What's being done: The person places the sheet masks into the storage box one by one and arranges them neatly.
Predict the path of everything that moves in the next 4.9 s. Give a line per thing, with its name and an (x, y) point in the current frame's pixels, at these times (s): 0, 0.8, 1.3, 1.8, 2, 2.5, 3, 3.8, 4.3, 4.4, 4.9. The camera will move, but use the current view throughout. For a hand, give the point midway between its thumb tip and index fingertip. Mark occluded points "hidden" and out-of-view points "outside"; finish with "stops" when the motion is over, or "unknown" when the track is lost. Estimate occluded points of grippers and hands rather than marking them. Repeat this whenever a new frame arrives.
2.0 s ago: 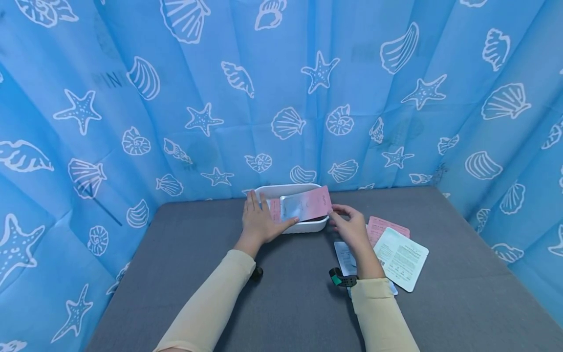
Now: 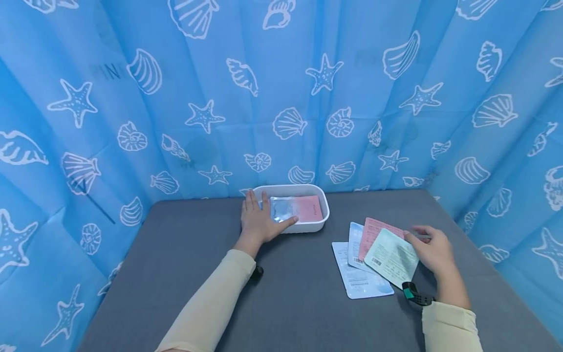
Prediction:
pale green sheet mask packet: (391, 258) (392, 259) (392, 259) (393, 258) (392, 256) (388, 252) (383, 246) (353, 211) (338, 210) (335, 210) (323, 211)
right hand: (415, 231) (422, 251) (418, 254) (417, 250) (415, 248) (407, 243) (400, 232) (375, 203) (360, 202) (360, 202) (353, 206)

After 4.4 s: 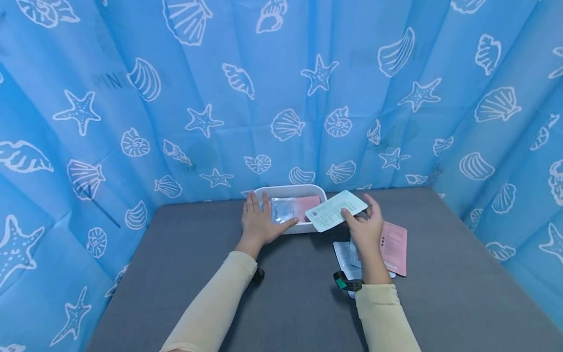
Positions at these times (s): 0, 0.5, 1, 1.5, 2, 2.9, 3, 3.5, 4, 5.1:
pale green sheet mask packet: (335, 210) (324, 211) (315, 210) (302, 208) (297, 209) stops
right hand: (360, 202) (353, 205) (344, 209) (333, 214) (335, 214) (393, 221) (401, 222) (411, 232) (404, 235) (398, 235)

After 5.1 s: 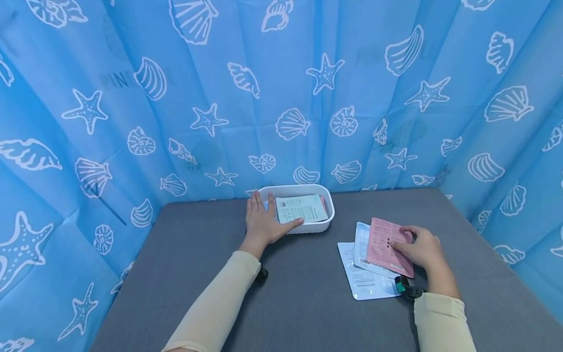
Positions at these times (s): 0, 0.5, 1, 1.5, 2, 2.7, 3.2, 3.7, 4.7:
pink sheet mask packet: (390, 246) (390, 247) (390, 247) (390, 246) (390, 246) (389, 246) (387, 247) (389, 244) (377, 232)
right hand: (404, 237) (404, 237) (404, 236) (404, 237) (404, 237) (403, 235) (401, 234) (401, 229) (389, 210)

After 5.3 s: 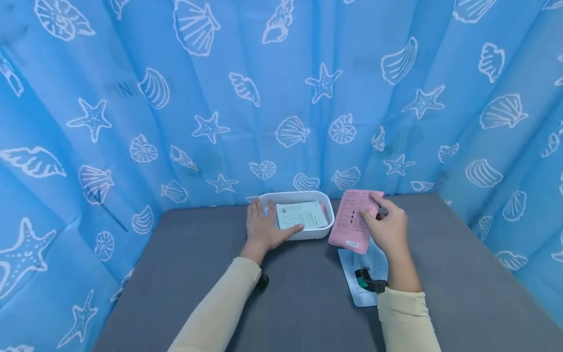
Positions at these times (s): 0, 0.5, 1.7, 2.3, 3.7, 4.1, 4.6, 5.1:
pink sheet mask packet: (355, 221) (348, 215) (336, 209) (326, 212) (322, 211) (315, 212) (310, 212) (308, 212)
right hand: (373, 201) (371, 201) (355, 205) (348, 209) (352, 210) (344, 213) (337, 217) (334, 217)

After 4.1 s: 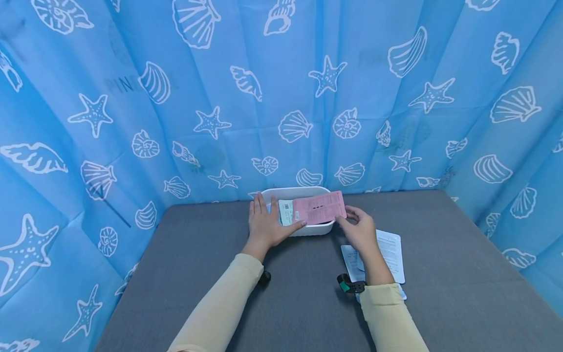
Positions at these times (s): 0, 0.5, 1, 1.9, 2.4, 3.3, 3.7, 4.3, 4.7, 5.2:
pink sheet mask packet: (318, 208) (313, 209) (311, 209) (304, 212) stops
right hand: (348, 210) (340, 214) (338, 214) (338, 215) (363, 215) (409, 237) (404, 242) (396, 244) stops

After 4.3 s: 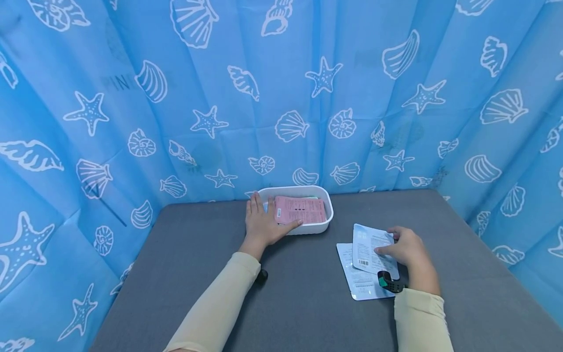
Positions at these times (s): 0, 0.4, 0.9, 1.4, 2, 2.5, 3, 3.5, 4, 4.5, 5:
light blue sheet mask packet: (374, 249) (374, 249) (374, 250) (374, 250) (374, 250) (372, 248) (370, 248) (365, 243) (363, 244) (361, 241) (359, 236)
right hand: (390, 241) (388, 241) (386, 240) (385, 240) (385, 241) (385, 240) (383, 238) (376, 230) (373, 229) (371, 224) (371, 217)

